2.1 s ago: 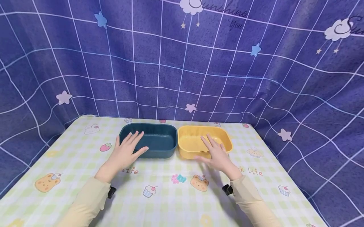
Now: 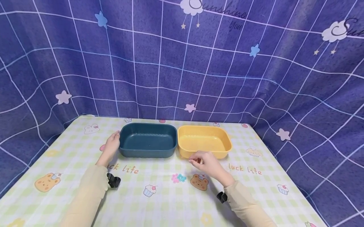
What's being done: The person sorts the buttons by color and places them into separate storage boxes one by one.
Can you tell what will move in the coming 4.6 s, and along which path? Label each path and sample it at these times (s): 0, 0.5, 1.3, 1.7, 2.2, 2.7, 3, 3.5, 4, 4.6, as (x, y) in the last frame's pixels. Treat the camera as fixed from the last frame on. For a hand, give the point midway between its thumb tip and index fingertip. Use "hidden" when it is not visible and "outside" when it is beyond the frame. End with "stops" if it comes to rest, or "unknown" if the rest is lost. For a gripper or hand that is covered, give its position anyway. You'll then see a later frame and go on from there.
small translucent turquoise button: (184, 178) (184, 178) (184, 178) (184, 178) (184, 178) (185, 178) (184, 178) (184, 177) (184, 168) (180, 148)
right hand: (185, 161) (182, 166) (182, 173) (182, 175) (182, 178) (182, 178) (181, 178) (181, 178) (182, 170) (178, 149)

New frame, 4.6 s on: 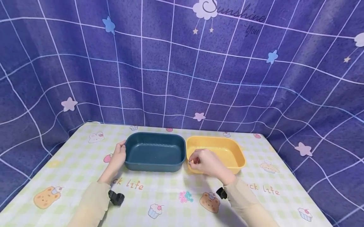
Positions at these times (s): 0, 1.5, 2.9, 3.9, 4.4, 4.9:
small translucent turquoise button: (189, 163) (165, 153) (161, 155) stops
right hand: (187, 163) (161, 153) (157, 149) (160, 149) (164, 151) (169, 152)

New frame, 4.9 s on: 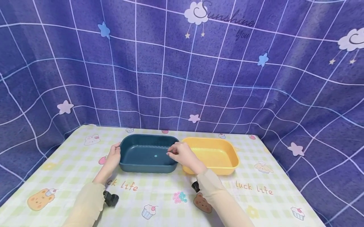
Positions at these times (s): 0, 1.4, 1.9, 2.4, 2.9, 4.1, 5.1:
right hand: (164, 153) (173, 162) (175, 168) (177, 174) (178, 180) (179, 193) (180, 196)

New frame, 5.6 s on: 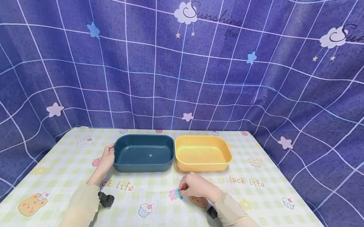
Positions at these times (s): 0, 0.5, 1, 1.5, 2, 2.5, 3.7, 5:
small translucent turquoise button: (179, 190) (179, 190) (180, 188) (181, 183) (180, 176) (178, 166) (164, 153) (153, 151)
right hand: (175, 193) (176, 192) (177, 188) (179, 183) (177, 177) (175, 168) (161, 153) (151, 152)

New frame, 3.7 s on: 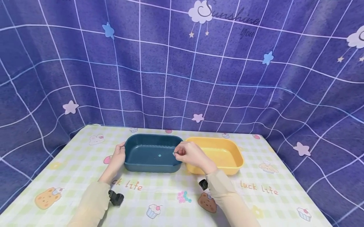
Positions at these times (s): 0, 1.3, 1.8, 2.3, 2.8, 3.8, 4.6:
small translucent turquoise button: (174, 154) (163, 152) (160, 152) (157, 151) (157, 151) (157, 162) (157, 162)
right hand: (171, 155) (161, 152) (157, 152) (154, 152) (153, 151) (153, 150) (157, 152)

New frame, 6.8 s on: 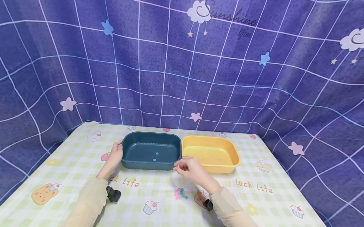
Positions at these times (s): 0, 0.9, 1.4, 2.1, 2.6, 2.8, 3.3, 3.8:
right hand: (171, 168) (173, 177) (175, 179) (177, 183) (178, 186) (178, 186) (179, 188) (179, 190)

